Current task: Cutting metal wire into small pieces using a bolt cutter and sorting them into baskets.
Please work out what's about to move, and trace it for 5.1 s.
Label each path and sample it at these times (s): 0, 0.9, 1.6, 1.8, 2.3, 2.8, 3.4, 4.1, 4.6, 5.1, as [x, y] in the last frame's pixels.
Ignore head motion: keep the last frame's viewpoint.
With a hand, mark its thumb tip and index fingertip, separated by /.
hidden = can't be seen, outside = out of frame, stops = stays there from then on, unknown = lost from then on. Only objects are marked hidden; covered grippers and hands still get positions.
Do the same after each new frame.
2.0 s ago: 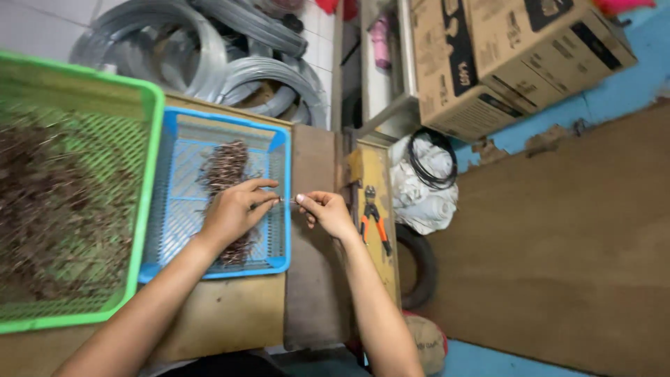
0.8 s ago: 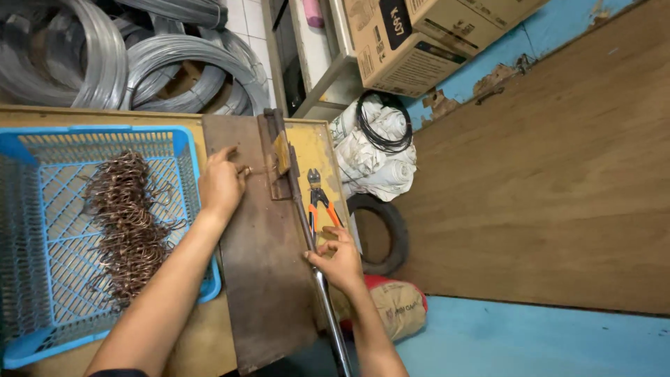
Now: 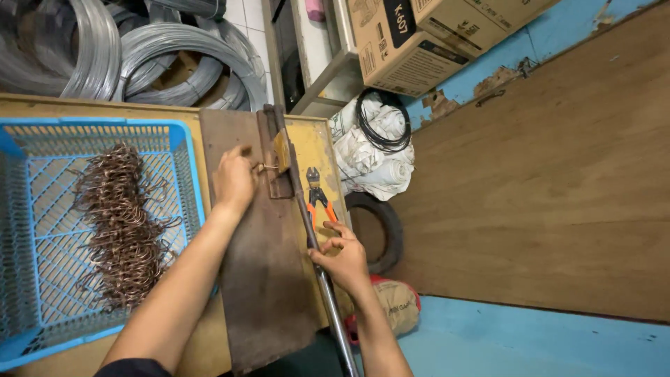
metal bending lever: [317, 259] [306, 261] [306, 256] [305, 255] [302, 255] [302, 254] [302, 255] [304, 254] [302, 257] [306, 260]
small copper wire piece: [268, 167] [280, 171] stops
left hand: [260, 169]/[259, 164] [272, 170]/[276, 165] [273, 165]/[276, 166] [274, 163]/[276, 171] [270, 166]/[275, 172] [271, 161]/[278, 162] [277, 162]/[274, 148] [270, 166]/[269, 151] [277, 166]/[266, 152] [275, 173]/[275, 168]
right hand: [310, 254]/[320, 254] [309, 217]/[280, 240] [302, 210]/[300, 250] [298, 213]/[295, 251] [293, 215]/[286, 249] [291, 213]/[289, 244] [293, 215]/[286, 250] [294, 217]/[287, 253] [292, 245]/[306, 246] [296, 239]/[307, 243]

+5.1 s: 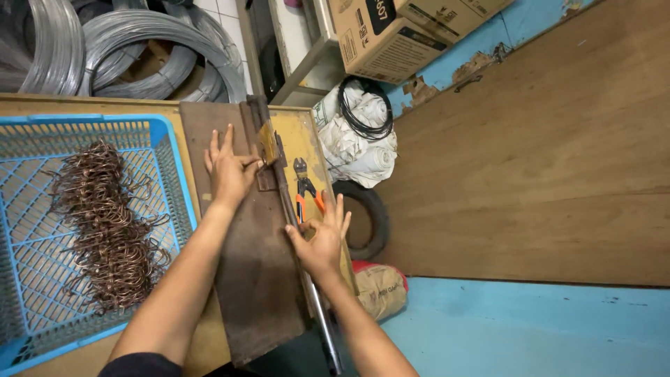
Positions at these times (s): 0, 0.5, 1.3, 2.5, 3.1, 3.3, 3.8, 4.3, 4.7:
metal bending lever: [299, 249] [318, 242] [292, 244] stops
small copper wire piece: [263, 163] [276, 190] [207, 220] [113, 295] hidden hidden hidden hidden hidden
left hand: [261, 165]/[261, 160] [270, 192]/[269, 189] [193, 225]/[193, 221] [91, 306]/[88, 299] outside outside outside outside outside
right hand: [288, 229]/[299, 233] [300, 221]/[311, 223] [283, 233]/[294, 236] [133, 292]/[133, 280] [95, 267]/[102, 263] outside outside outside outside

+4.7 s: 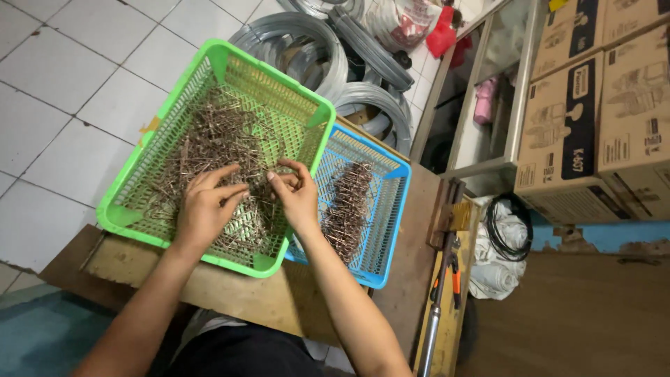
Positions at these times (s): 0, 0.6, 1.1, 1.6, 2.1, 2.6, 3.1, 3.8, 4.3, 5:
metal bending lever: [438, 295] [438, 295] [440, 304] [463, 310] [465, 312] [453, 309] [451, 308] stops
small copper wire piece: [259, 184] [369, 214] [438, 229] [438, 222] [445, 226] [447, 227] [447, 229] [456, 227] stops
left hand: [245, 194]/[247, 186] [365, 219]/[368, 215] [426, 228]/[428, 225] [432, 220]/[432, 218] [442, 227]/[444, 223] [444, 228]/[445, 224] [446, 229]/[449, 223] [457, 224]/[459, 219] [456, 226]/[456, 224] [459, 224]/[456, 216]
right hand: [269, 177]/[280, 161] [375, 213]/[380, 203] [436, 300]/[442, 301] [460, 306]/[465, 311] [463, 307]/[467, 309] [448, 302]/[452, 307] [464, 283]/[429, 299] [454, 276]/[434, 305] stops

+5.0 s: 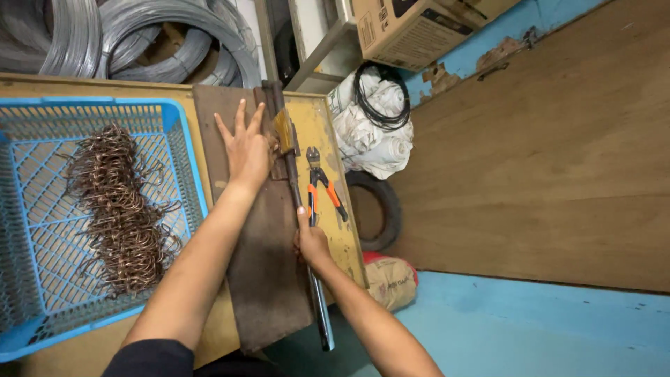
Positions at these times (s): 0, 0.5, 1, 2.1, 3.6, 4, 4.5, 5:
metal bending lever: [305, 239] [305, 240] [324, 231] [300, 235] stops
small copper wire piece: [276, 150] [275, 149] [282, 165] [114, 215] hidden hidden hidden hidden
left hand: [277, 142]/[270, 133] [273, 144]/[272, 143] [278, 166]/[278, 162] [99, 217]/[100, 216] [76, 192]/[74, 184] outside outside outside
right hand: [299, 209]/[290, 246] [299, 229]/[310, 233] [314, 216]/[323, 218] [244, 226]/[247, 211] [134, 196]/[112, 181] outside outside outside

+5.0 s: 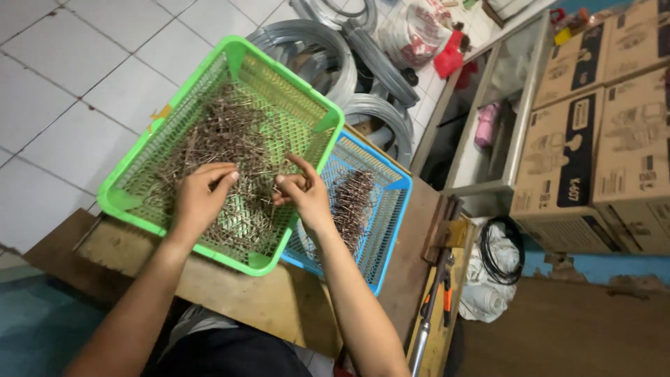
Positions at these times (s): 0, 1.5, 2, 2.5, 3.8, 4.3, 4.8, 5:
metal bending lever: [428, 311] [430, 320] [453, 328] [453, 329] [445, 326] [445, 319] [448, 311] [444, 314]
small copper wire piece: [274, 201] [442, 235] [438, 238] [437, 238] [449, 247] stops
left hand: [236, 175]/[237, 171] [430, 233]/[433, 231] [429, 235]/[429, 230] [433, 239]/[429, 236] [446, 244]/[450, 242] [456, 241]/[454, 240] [452, 246]/[454, 242] [448, 243]/[455, 240]
right hand: [279, 179]/[290, 158] [426, 315]/[429, 321] [448, 323]/[453, 327] [446, 324]/[453, 327] [456, 294]/[428, 318] [452, 292]/[426, 318] [448, 288]/[423, 315] [447, 289]/[421, 311]

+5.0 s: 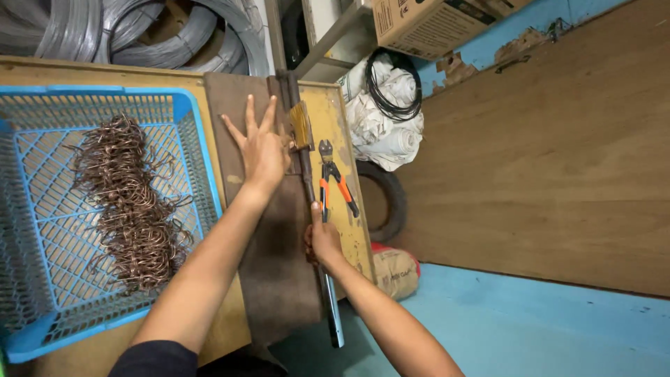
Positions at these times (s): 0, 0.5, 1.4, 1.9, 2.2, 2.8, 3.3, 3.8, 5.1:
metal bending lever: [318, 234] [322, 241] [343, 234] [326, 236] [316, 234] stops
small copper wire piece: [293, 145] [295, 145] [299, 155] [274, 203] [244, 239] [139, 259] [135, 234] [134, 232] hidden
left hand: [285, 147]/[290, 137] [291, 148]/[294, 142] [292, 156]/[294, 150] [259, 204]/[259, 199] [224, 244]/[222, 237] [119, 262]/[118, 259] [120, 236]/[113, 231] [117, 236]/[108, 230] outside
right hand: [311, 204]/[301, 239] [315, 205]/[303, 248] [330, 221]/[340, 221] [319, 227]/[329, 226] [309, 227]/[322, 226] [159, 270]/[150, 257] [152, 245]/[146, 237] [152, 239]/[145, 232] outside

